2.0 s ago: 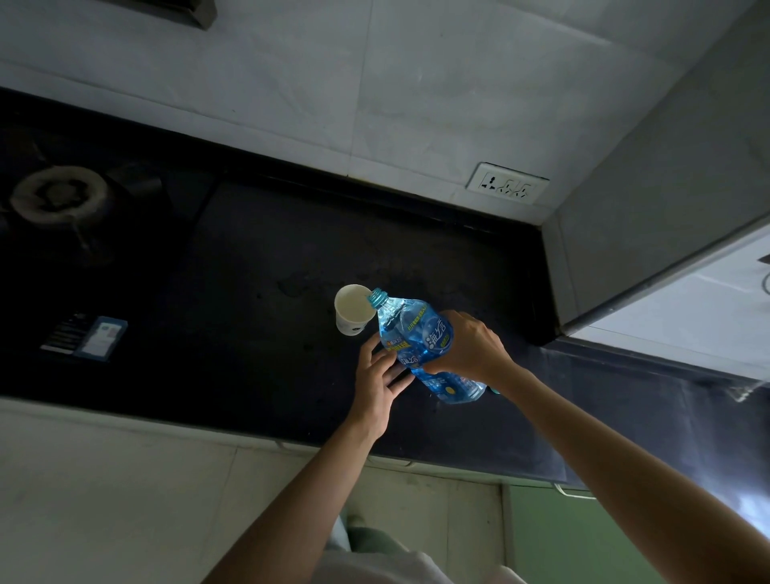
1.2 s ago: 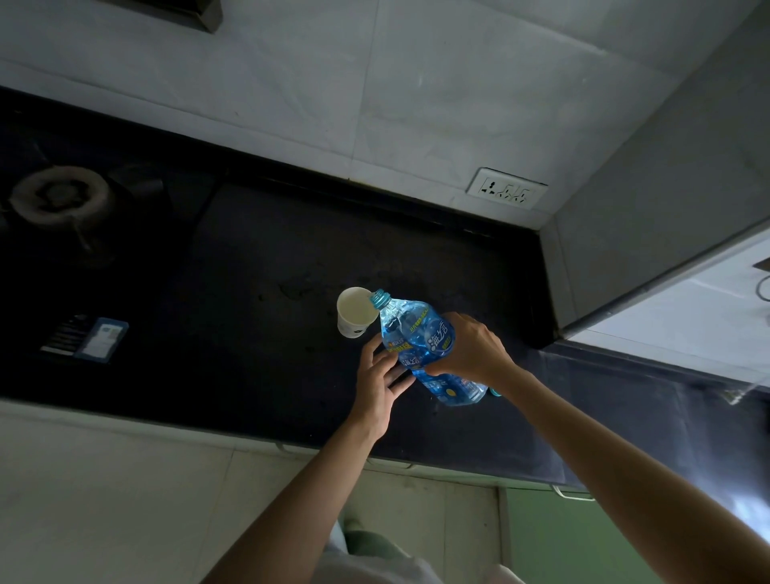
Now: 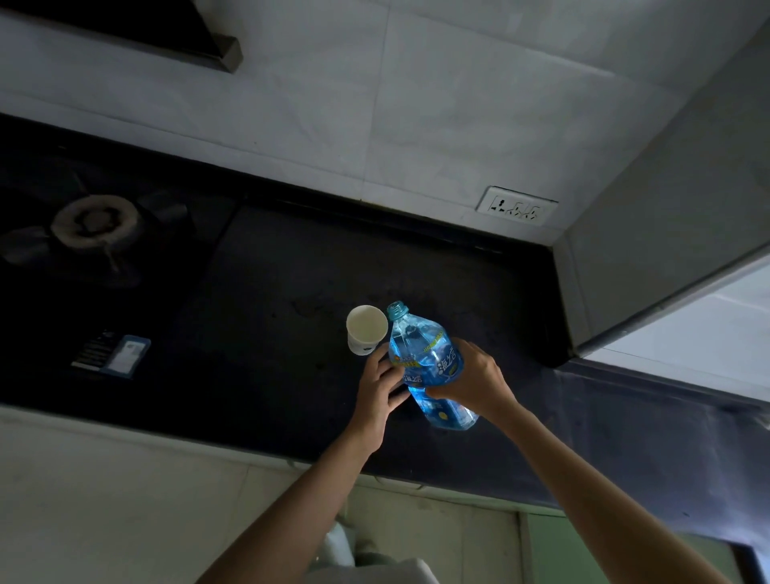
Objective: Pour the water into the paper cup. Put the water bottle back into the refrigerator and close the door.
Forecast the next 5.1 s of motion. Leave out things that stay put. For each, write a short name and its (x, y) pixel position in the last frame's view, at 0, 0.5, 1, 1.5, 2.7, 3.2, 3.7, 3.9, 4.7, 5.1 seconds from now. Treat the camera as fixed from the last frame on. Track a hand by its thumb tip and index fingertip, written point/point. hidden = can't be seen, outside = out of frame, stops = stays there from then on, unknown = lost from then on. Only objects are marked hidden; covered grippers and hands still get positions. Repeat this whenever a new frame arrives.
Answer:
blue plastic water bottle: (430, 367) (444, 366) (466, 385) (469, 390) (474, 391) stops
teal bottle cap: (511, 408) (511, 408) (511, 408) (511, 408) (522, 392) (519, 369) (505, 359) stops
left hand: (407, 366)/(402, 341) (429, 366)/(423, 334) (475, 407)/(455, 355) (485, 422)/(456, 361) (489, 420)/(456, 360) (490, 416)/(460, 361) stops
right hand: (426, 391)/(444, 344) (433, 393)/(461, 350) (447, 413)/(482, 373) (449, 421)/(484, 377) (515, 400)/(518, 383) (517, 385)/(517, 357) (497, 375)/(504, 348) (490, 372)/(492, 345) (484, 373)/(495, 352) (494, 362)/(489, 342)

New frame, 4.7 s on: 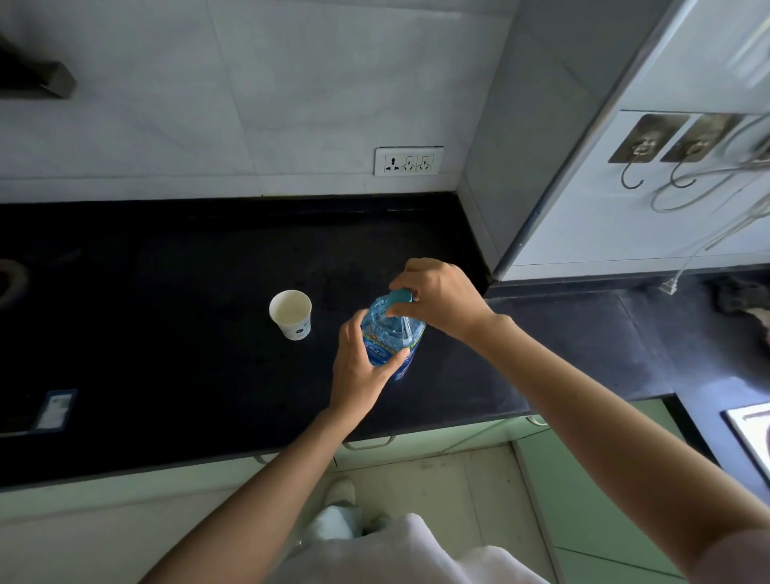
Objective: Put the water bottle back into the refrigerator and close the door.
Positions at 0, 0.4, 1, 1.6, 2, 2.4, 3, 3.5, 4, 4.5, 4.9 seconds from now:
right hand: (388, 313)/(395, 291) (394, 300)/(387, 284) (407, 305)/(385, 297) (388, 298)/(393, 284) (409, 296)/(383, 297) (400, 304)/(384, 292) (395, 308)/(390, 289) (400, 308)/(402, 288) (390, 311)/(404, 290) stops

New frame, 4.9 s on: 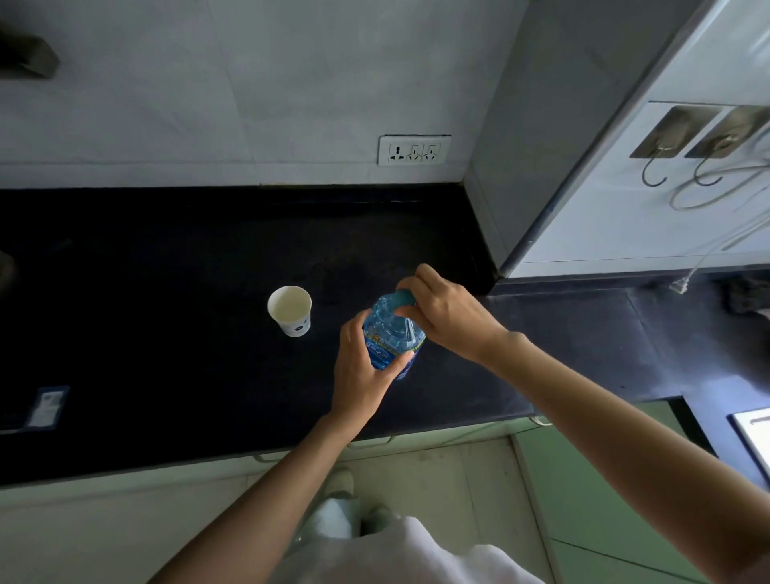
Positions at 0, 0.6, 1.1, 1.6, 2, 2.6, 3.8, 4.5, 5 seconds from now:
blue plastic water bottle: (393, 334) (392, 335) (390, 333) (392, 334) (392, 333) (391, 335) (392, 331) (400, 268) (414, 227)
teal bottle cap: (402, 299) (403, 300) (402, 300) (403, 301) (402, 297) (403, 302) (406, 306) (413, 207) (420, 132)
left hand: (412, 351)/(374, 310) (412, 352)/(375, 311) (411, 349)/(375, 309) (412, 352)/(376, 311) (409, 353)/(374, 310) (408, 353)/(374, 309) (379, 358)/(371, 308) (360, 307)/(357, 277) (355, 299)/(366, 293)
right hand: (396, 307)/(404, 286) (391, 308)/(404, 290) (396, 310)/(387, 284) (387, 307)/(395, 285) (385, 298)/(402, 288) (392, 311)/(407, 290) (375, 361)/(423, 307) (383, 284)/(425, 241) (400, 245)/(436, 192)

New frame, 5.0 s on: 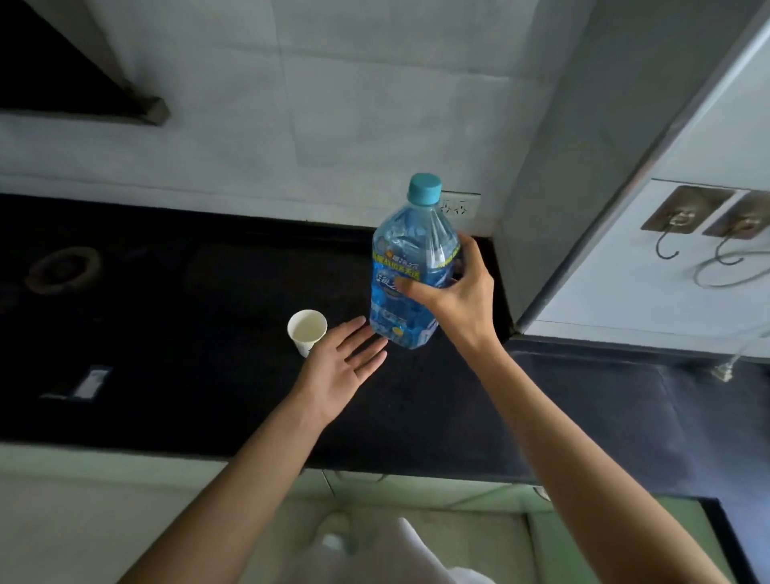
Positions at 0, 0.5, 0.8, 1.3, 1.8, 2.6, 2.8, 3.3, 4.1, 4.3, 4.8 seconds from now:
blue plastic water bottle: (413, 267) (316, 370) (161, 459) outside hidden hidden hidden hidden hidden hidden hidden
teal bottle cap: (425, 188) (287, 308) (68, 419) outside hidden hidden hidden hidden hidden hidden hidden
left hand: (356, 326)/(369, 323) (280, 438)/(303, 430) (154, 543)/(187, 518) outside outside unknown
right hand: (397, 281)/(438, 239) (300, 395)/(327, 325) (134, 504)/(169, 403) outside unknown

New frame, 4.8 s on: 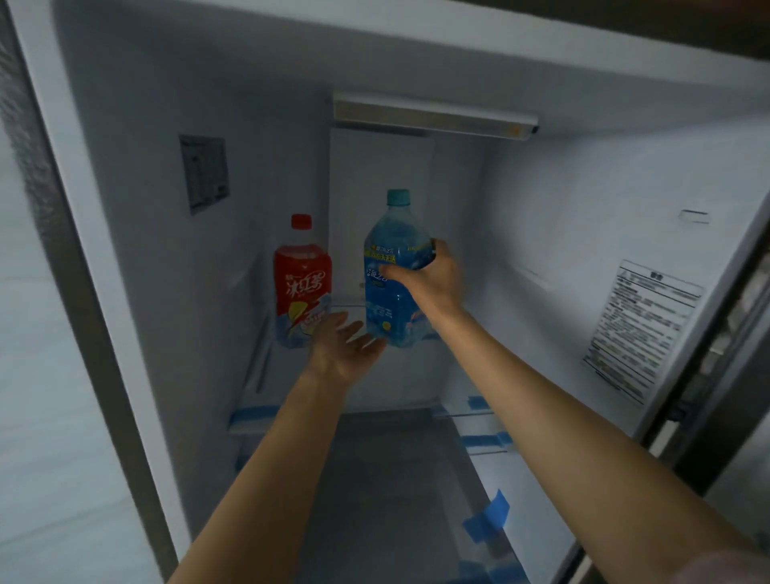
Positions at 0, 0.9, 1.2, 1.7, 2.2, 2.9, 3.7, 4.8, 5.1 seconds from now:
blue plastic water bottle: (398, 272) (383, 283) stops
teal bottle cap: (398, 197) (386, 221) (390, 224) stops
grey upper refrigerator door: (740, 482) (740, 482) (740, 482) (740, 482) (740, 482) (740, 482) (740, 482) outside outside
left hand: (354, 314)/(368, 317) (346, 311)/(354, 316) (344, 315)/(355, 320) (374, 314)/(375, 320) (384, 404)/(372, 376) outside unknown
right hand: (380, 266)/(412, 249) (370, 277)/(399, 260) (371, 280)/(400, 261) (420, 295)/(428, 291) (472, 384)/(472, 380) outside unknown

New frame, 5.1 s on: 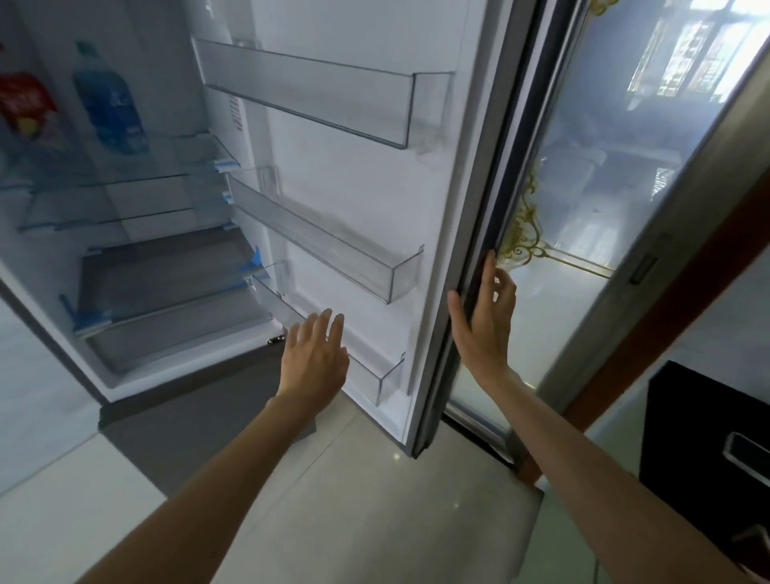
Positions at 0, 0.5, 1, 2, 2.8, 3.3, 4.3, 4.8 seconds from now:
grey upper refrigerator door: (361, 187) (348, 227) (283, 239) (182, 180) (170, 199) (152, 210) (86, 160) (69, 211)
left hand: (338, 353)/(332, 321) (357, 470)/(348, 421) (253, 500)/(243, 452) outside outside outside outside outside
right hand: (452, 288)/(492, 250) (380, 342)/(408, 298) (243, 381)/(246, 335) outside outside outside outside outside

